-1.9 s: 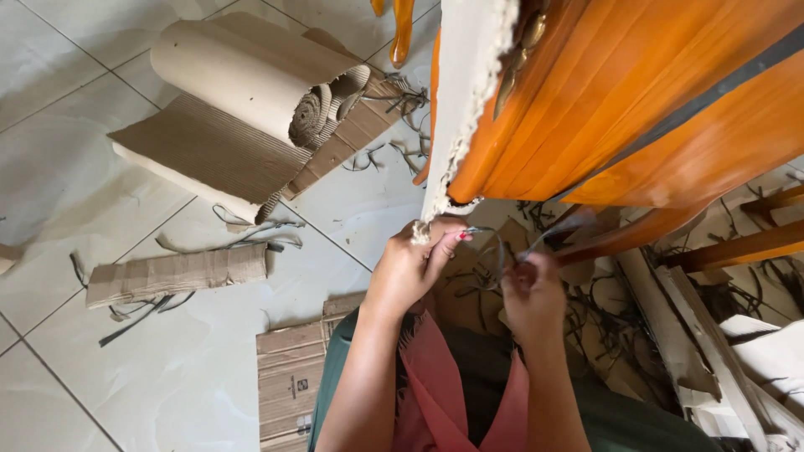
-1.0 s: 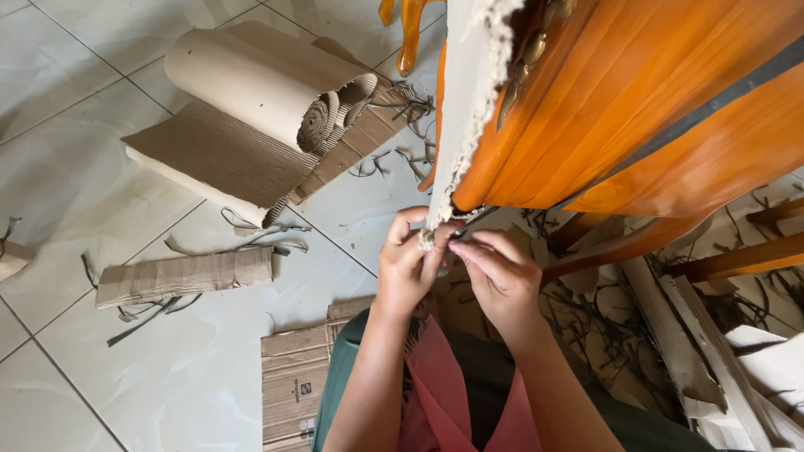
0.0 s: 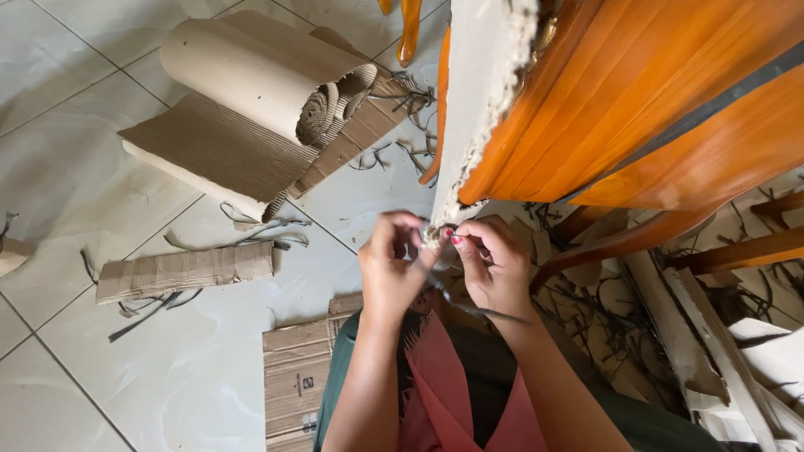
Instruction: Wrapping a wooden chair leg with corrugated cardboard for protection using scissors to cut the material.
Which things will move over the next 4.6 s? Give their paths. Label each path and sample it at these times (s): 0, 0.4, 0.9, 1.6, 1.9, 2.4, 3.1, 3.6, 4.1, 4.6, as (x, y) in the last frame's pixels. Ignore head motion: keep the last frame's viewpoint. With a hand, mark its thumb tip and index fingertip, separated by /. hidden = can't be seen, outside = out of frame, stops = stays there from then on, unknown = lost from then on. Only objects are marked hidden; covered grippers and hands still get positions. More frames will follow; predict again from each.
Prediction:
dark grey tying strip: (442, 282) (426, 280) (447, 235) (443, 243) (448, 242) (432, 224) (432, 224) hidden hidden hidden
left hand: (444, 235)/(421, 227) (460, 242)/(453, 238) (419, 238)/(424, 248) (420, 275)/(437, 272) (492, 321)/(493, 308) (505, 388)/(504, 375) outside outside outside outside
right hand: (459, 231)/(457, 235) (459, 238)/(457, 240) (479, 233)/(475, 231) (487, 293)/(490, 283) (526, 364)/(516, 356) (545, 351)/(572, 339) outside outside outside (674, 448)/outside

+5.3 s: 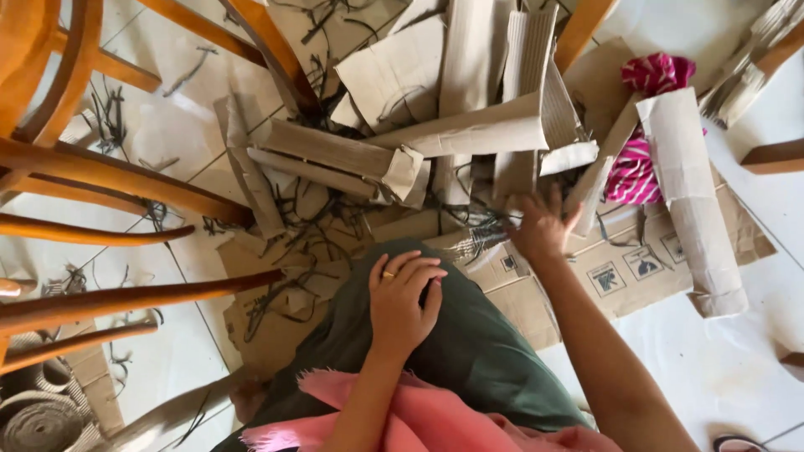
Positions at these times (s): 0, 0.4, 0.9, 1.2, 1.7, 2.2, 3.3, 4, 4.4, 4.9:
dark grey tying strip: hidden hidden hidden hidden hidden hidden hidden (537, 370) outside (618, 451)
tapered folded cardboard piece: (467, 132) (467, 132) (467, 132) (467, 132) (413, 212) (413, 247) (413, 247) hidden hidden hidden
curved corrugated cardboard sleeve: (523, 107) (523, 107) (523, 107) (533, 214) (525, 207) (525, 207) (539, 186) (556, 233) stops
left hand: (434, 277)/(444, 274) (418, 319)/(422, 317) (430, 312)/(432, 314) (423, 322)/(424, 322) (423, 310)/(424, 311) (423, 298)/(426, 298) (404, 348)/(409, 343) (532, 394)/(544, 352) outside outside/(633, 439)
right hand: (503, 224)/(513, 199) (489, 259)/(514, 210) (462, 261)/(467, 239) (495, 310)/(507, 300) (461, 238)/(463, 238) (426, 197)/(430, 180) (547, 260)/(569, 263) (524, 358)/(524, 346) outside/(528, 447) outside/(600, 451)

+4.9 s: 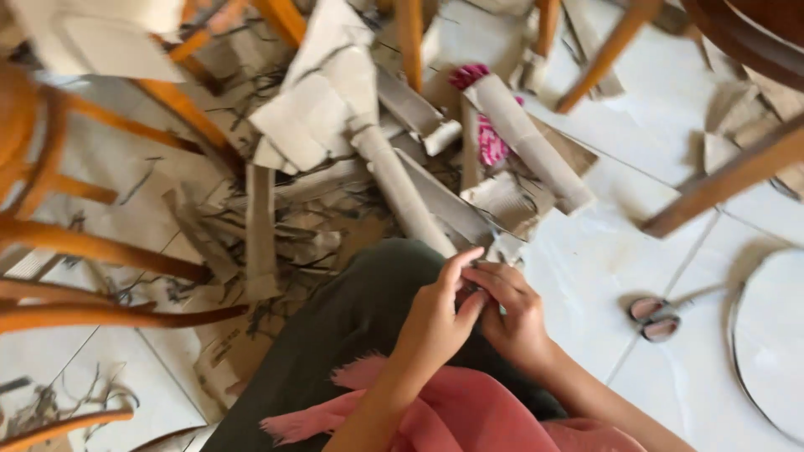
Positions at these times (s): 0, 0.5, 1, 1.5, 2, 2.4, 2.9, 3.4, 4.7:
black-handled scissors: (672, 309) (672, 309) (672, 309) (682, 298) (588, 313) (582, 299) (418, 277) (194, 399) (251, 424)
dark grey tying strip: (479, 266) (596, 263) (656, 270) (621, 313) (595, 325) (601, 314) hidden hidden hidden
left hand: (478, 295)/(480, 249) (597, 291)/(617, 258) (637, 309)/(660, 275) (610, 308)/(629, 317) (581, 320)/(599, 329) (595, 314)/(610, 311) (426, 298)/(421, 273) (177, 441)/(169, 429) outside
right hand: (490, 289)/(469, 271) (596, 276)/(589, 257) (634, 292)/(638, 269) (608, 312)/(661, 290) (575, 307)/(586, 331) (575, 319)/(590, 317) (429, 319)/(426, 295) (208, 420)/(231, 409) (272, 451)/(262, 431)

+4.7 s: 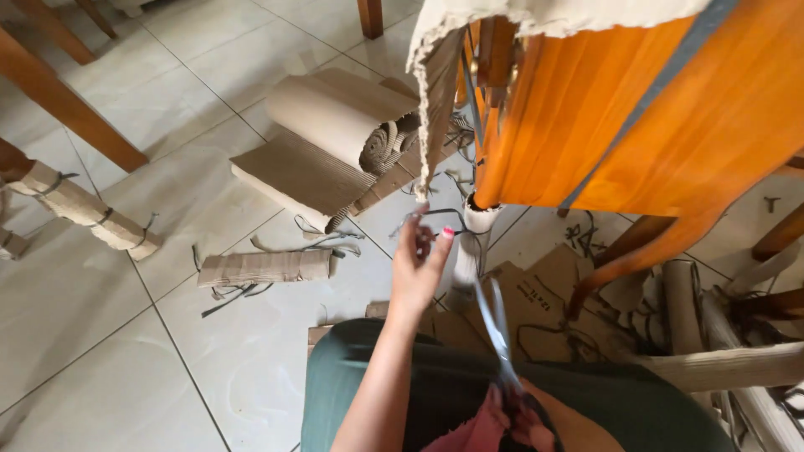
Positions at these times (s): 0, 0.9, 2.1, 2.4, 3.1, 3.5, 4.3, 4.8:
black-handled scissors: (506, 370) (465, 276) (532, 324) (551, 330) (488, 293) (493, 295) (513, 364) (514, 365)
dark grey tying strip: (462, 223) (440, 222) (484, 253) (475, 239) (458, 251) (457, 258) (473, 233) (473, 233)
left hand: (447, 233)/(430, 207) (418, 225)/(427, 250) (439, 275)/(446, 275) (495, 252)/(489, 243) (456, 257)/(456, 284) (455, 265)/(455, 290) (503, 352)/(490, 347) (517, 365)/(522, 354)
right hand: (496, 413)/(494, 375) (499, 299)/(468, 329) (541, 350)/(530, 377) (564, 360)/(544, 382) (517, 320)/(500, 340) (511, 319)/(522, 344) (516, 374)/(521, 371) (545, 329)/(542, 340)

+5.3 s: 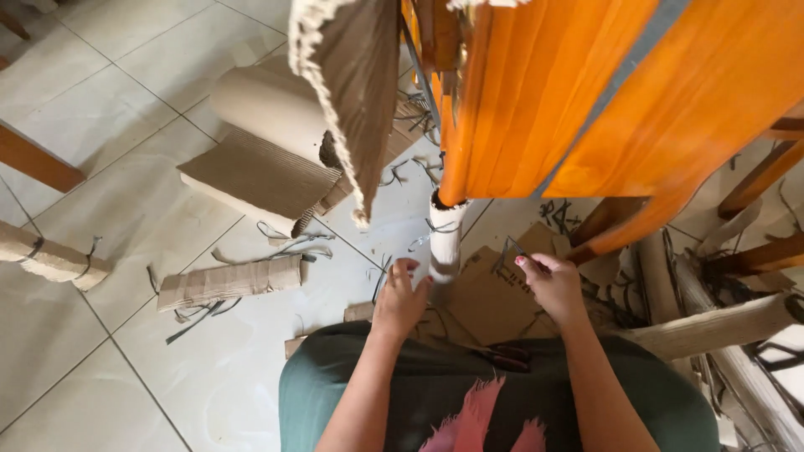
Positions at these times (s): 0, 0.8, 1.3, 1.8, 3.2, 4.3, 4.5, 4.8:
dark grey tying strip: (509, 255) (457, 255) (443, 270) (440, 275) (445, 284) (447, 266) (447, 267) (448, 277)
left hand: (428, 283)/(414, 266) (433, 246)/(447, 246) (425, 248)/(434, 251) (446, 277)/(444, 278) (442, 281)/(448, 275) (442, 298)/(449, 293) stops
right hand: (519, 261)/(528, 263) (470, 250)/(459, 248) (454, 275)/(464, 247) (440, 268)/(459, 251) (472, 288)/(460, 286) (441, 274)/(454, 276) (448, 271)/(460, 267) (460, 260)/(456, 270)

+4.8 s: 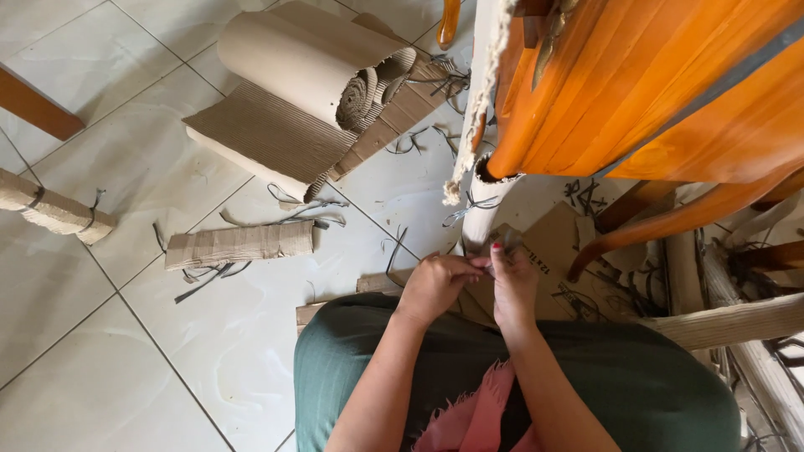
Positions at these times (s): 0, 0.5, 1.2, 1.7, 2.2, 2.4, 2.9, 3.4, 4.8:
dark grey tying strip: (485, 259) (469, 259) (476, 242) (477, 244) (475, 255) (475, 254) (477, 246) stops
left hand: (473, 278)/(479, 276) (445, 243)/(459, 254) (463, 236)/(461, 253) (476, 249)/(471, 240) (483, 255)/(474, 242) (481, 256)/(474, 244) (474, 244)/(470, 243) (472, 247)/(466, 244) (454, 239)/(444, 235)
right hand: (492, 240)/(485, 250) (503, 264)/(489, 280) (491, 246)/(493, 242) (487, 252)/(485, 248) (465, 264)/(467, 257) (467, 265)/(470, 258) (479, 256)/(483, 249) (472, 248)/(474, 247) (494, 252)/(496, 249)

